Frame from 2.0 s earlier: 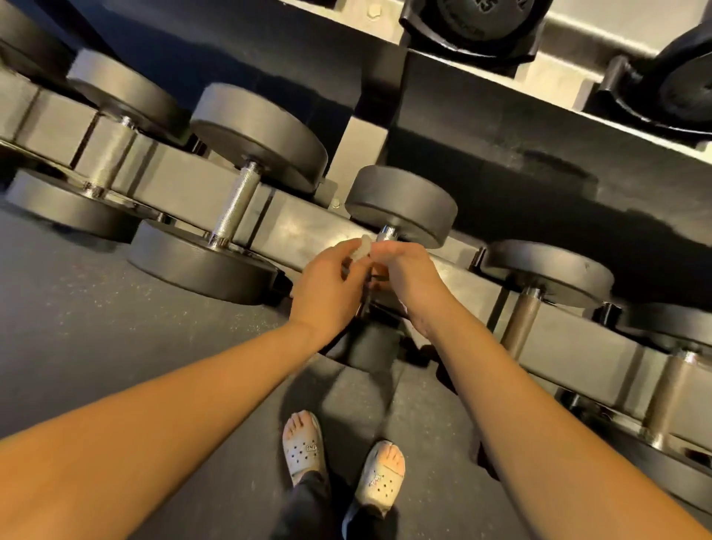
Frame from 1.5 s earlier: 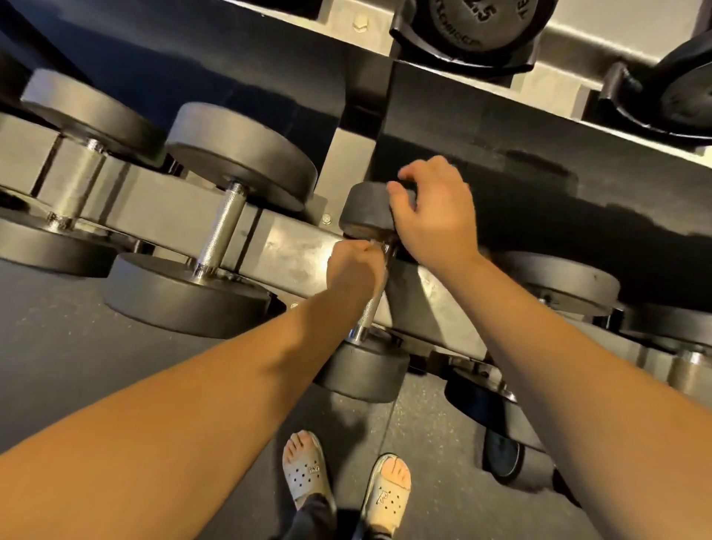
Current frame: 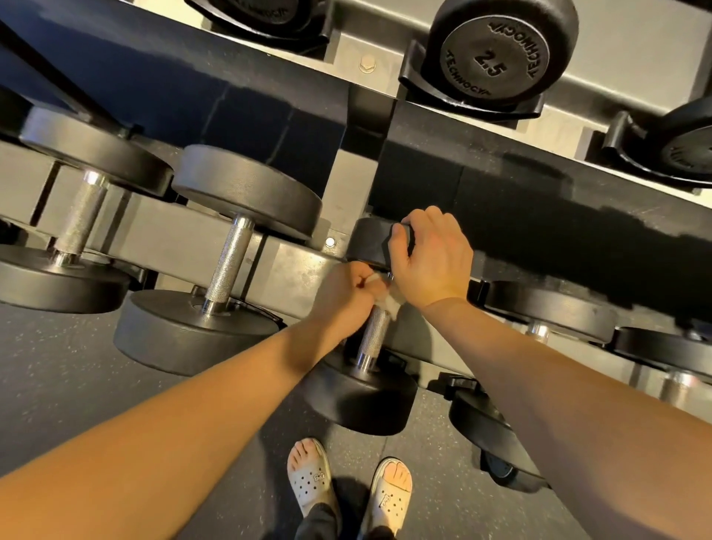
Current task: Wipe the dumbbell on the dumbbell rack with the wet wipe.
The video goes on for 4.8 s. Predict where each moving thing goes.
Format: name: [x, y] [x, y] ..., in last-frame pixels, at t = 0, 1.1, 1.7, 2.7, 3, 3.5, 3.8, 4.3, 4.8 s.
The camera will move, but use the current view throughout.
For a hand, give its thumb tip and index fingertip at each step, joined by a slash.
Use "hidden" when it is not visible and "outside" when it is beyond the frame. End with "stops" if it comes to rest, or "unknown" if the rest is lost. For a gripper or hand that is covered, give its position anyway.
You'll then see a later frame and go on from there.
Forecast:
small crumpled wet wipe: [384, 296] [368, 355] [385, 307] [378, 299] [362, 356] [390, 288] [399, 314] [380, 284] [386, 323]
left hand: [384, 284]/[377, 299] [352, 344]/[352, 350] [379, 291]/[393, 307] [373, 293]/[383, 295] [355, 349]/[357, 355] [388, 284]/[395, 276] [386, 282]/[395, 287] [377, 287]/[387, 298] [374, 308]/[366, 317]

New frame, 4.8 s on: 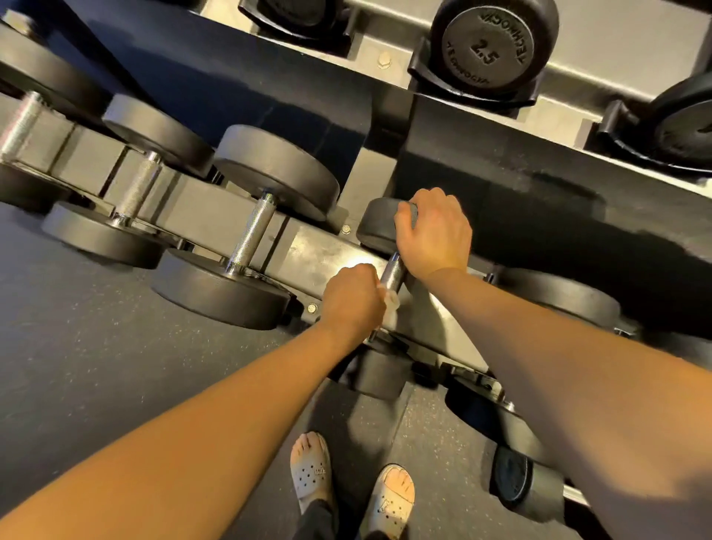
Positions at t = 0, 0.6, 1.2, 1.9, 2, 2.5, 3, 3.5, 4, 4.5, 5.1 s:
small crumpled wet wipe: [388, 298] [398, 339] [402, 282] [400, 289] [381, 321] [367, 320] [397, 301] [378, 333] [283, 282] hidden hidden
left hand: [379, 284]/[371, 291] [384, 337]/[384, 338] [379, 372]/[339, 332] [375, 369]/[333, 340] [375, 369]/[334, 338] [376, 370]/[340, 333] [375, 368]/[333, 335] [376, 368]/[331, 341] [199, 247]/[192, 245] [175, 238]/[183, 240] [163, 244]/[175, 238]
right hand: [405, 202]/[411, 214] [427, 294]/[419, 292] [395, 279]/[396, 293] [394, 290]/[390, 306] [379, 321]/[378, 334] [368, 315]/[378, 326] [402, 304]/[397, 298] [391, 338]/[383, 341] [303, 274]/[291, 270] [241, 260]/[236, 263] [220, 266]/[220, 262]

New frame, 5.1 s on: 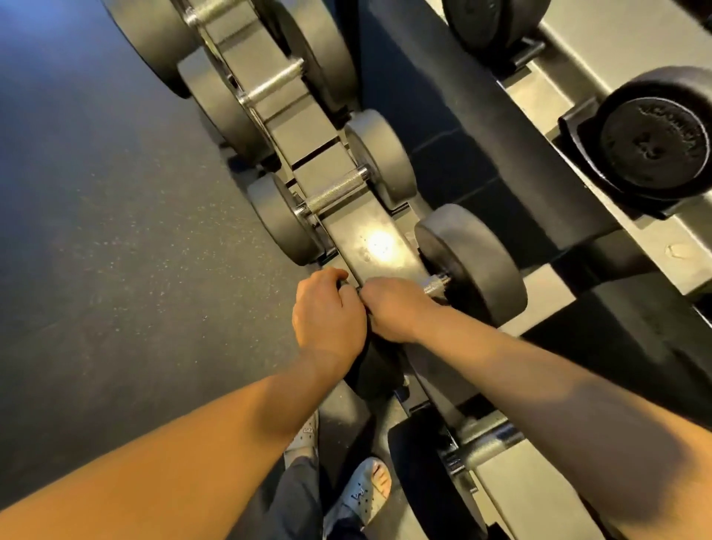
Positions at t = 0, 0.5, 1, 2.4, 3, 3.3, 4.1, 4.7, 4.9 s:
small crumpled wet wipe: hidden hidden [385, 329] hidden [393, 313] [413, 308] [430, 302] hidden hidden
left hand: [341, 281]/[346, 269] [341, 282]/[343, 268] [342, 281]/[351, 278] stops
right hand: [366, 315]/[367, 310] [370, 316]/[368, 310] [386, 334]/[385, 335] [388, 293]/[385, 285] [407, 304]/[407, 298] [427, 314]/[423, 306] [440, 299]/[440, 291] [367, 285]/[367, 285] [372, 296]/[366, 283]

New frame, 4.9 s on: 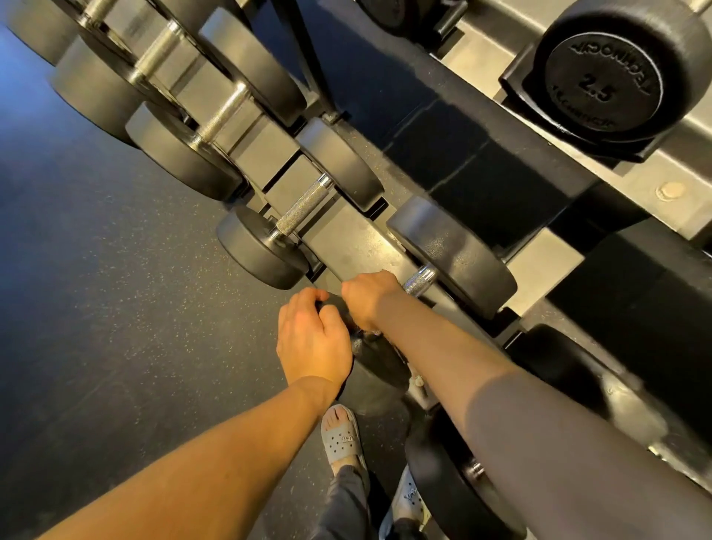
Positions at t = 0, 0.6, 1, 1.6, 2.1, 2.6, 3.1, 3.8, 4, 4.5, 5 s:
small crumpled wet wipe: hidden hidden [376, 339] [378, 343] [426, 290] [421, 287] [433, 295] [392, 275] [406, 269] [424, 278] [424, 274]
left hand: [324, 308]/[331, 299] [323, 307]/[330, 296] [323, 308]/[330, 298] [323, 307]/[330, 299] [324, 307]/[331, 299] [325, 308]/[332, 301] [324, 308]/[333, 303] [385, 273]/[395, 273] [390, 265]/[399, 266] [416, 268]/[427, 282] [418, 273]/[425, 281]
right hand: [359, 308]/[352, 295] [355, 316]/[366, 319] [392, 344]/[395, 361] [374, 344]/[373, 343] [431, 291]/[430, 292] [419, 281]/[423, 277] [429, 293]/[428, 285] [395, 283]/[386, 264] [466, 243]/[450, 233] [480, 204]/[462, 221] [480, 208]/[463, 219]

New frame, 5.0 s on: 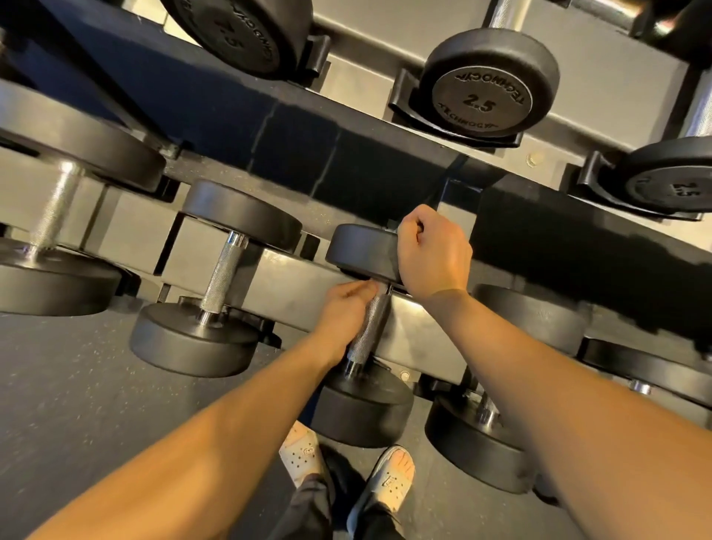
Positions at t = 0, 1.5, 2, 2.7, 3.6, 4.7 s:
small crumpled wet wipe: [378, 288] [344, 364] [361, 305] [319, 310] [227, 320] hidden
left hand: [373, 290]/[383, 295] [347, 347]/[338, 356] [359, 309]/[363, 317] [308, 322]/[308, 315] [139, 282]/[157, 292] [134, 301]/[151, 295]
right hand: [410, 218]/[399, 231] [410, 217]/[401, 233] [411, 219]/[402, 236] [380, 221]/[379, 224] [225, 317]/[223, 314] [184, 300]/[184, 307]

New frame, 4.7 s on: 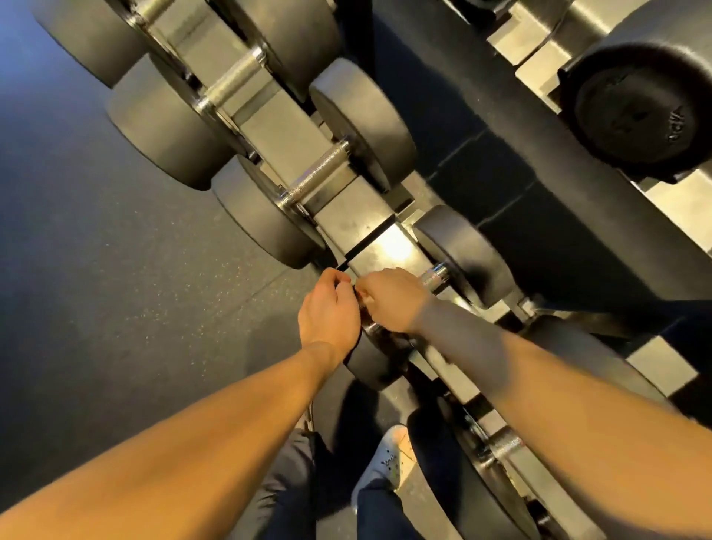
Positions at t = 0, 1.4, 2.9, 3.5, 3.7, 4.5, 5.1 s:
small crumpled wet wipe: hidden [393, 322] hidden [391, 313] [424, 295] [418, 307] [427, 280]
left hand: [339, 281]/[351, 281] [336, 281]/[351, 285] [339, 276]/[351, 284] [342, 282]/[352, 291] [346, 279]/[355, 292] [358, 286]/[358, 303] [423, 283]/[417, 286]
right hand: [371, 299]/[371, 307] [397, 320]/[395, 333] [370, 306]/[381, 312] [406, 311]/[400, 309] [427, 292]/[414, 297] [432, 305]/[433, 304] [425, 288]/[415, 288]

